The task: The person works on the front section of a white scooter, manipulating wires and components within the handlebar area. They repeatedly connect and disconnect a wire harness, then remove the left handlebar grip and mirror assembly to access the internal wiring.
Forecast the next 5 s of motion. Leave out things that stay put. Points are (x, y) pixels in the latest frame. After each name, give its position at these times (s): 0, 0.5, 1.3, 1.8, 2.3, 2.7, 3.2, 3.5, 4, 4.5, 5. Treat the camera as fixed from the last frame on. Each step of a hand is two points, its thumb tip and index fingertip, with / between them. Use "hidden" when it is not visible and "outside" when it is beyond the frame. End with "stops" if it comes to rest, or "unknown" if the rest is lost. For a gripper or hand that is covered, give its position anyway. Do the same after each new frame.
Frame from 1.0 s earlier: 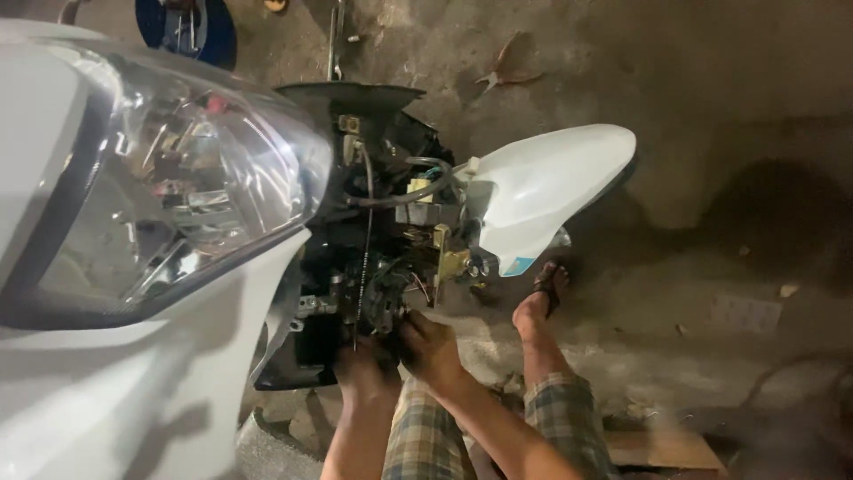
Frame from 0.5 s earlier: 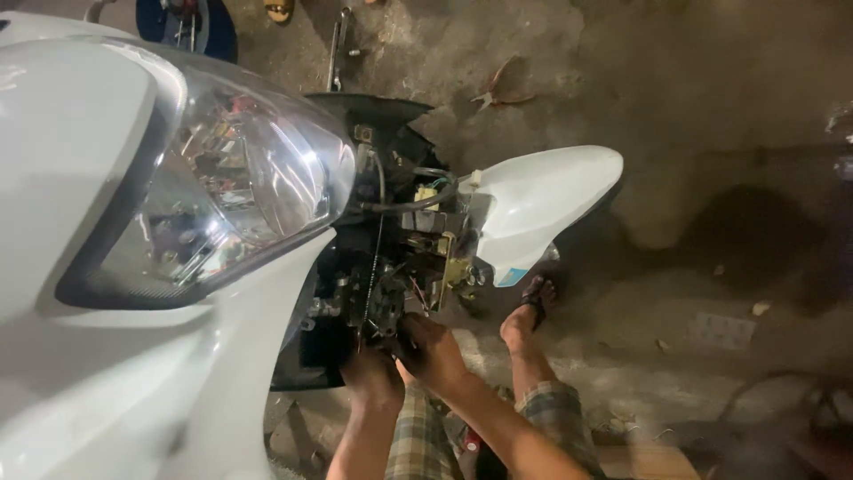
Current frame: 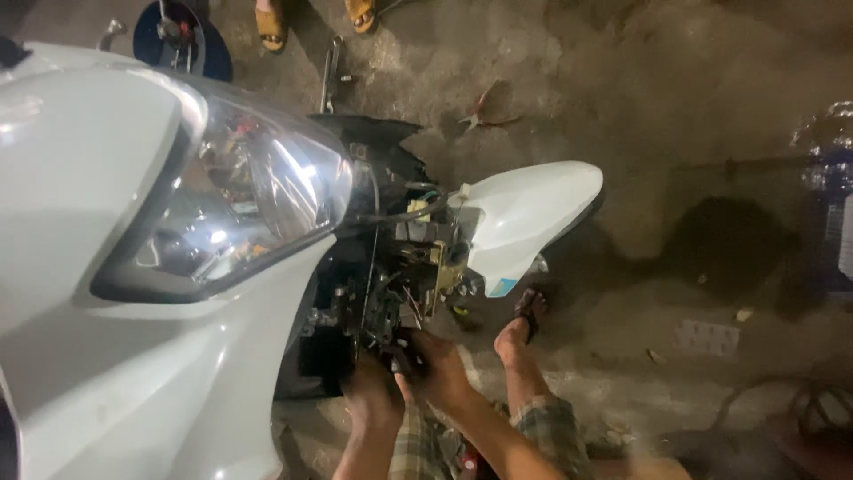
small black electrical component: (407, 357) (523, 373) (586, 403) (587, 347) (403, 364) (327, 316) (281, 280) (235, 321) (228, 347) (219, 373) (211, 401)
left hand: (358, 348)/(375, 343) (386, 355)/(395, 347) (330, 461)/(340, 456) unknown
right hand: (397, 354)/(397, 342) (525, 355)/(524, 356) (570, 397)/(574, 389) (571, 354)/(591, 339) (388, 380)/(410, 342) (303, 323)/(317, 310) (250, 287)/(266, 280) (231, 335)/(251, 325) (287, 397)/(304, 383) (322, 424)/(335, 410) (186, 400)/(210, 387)

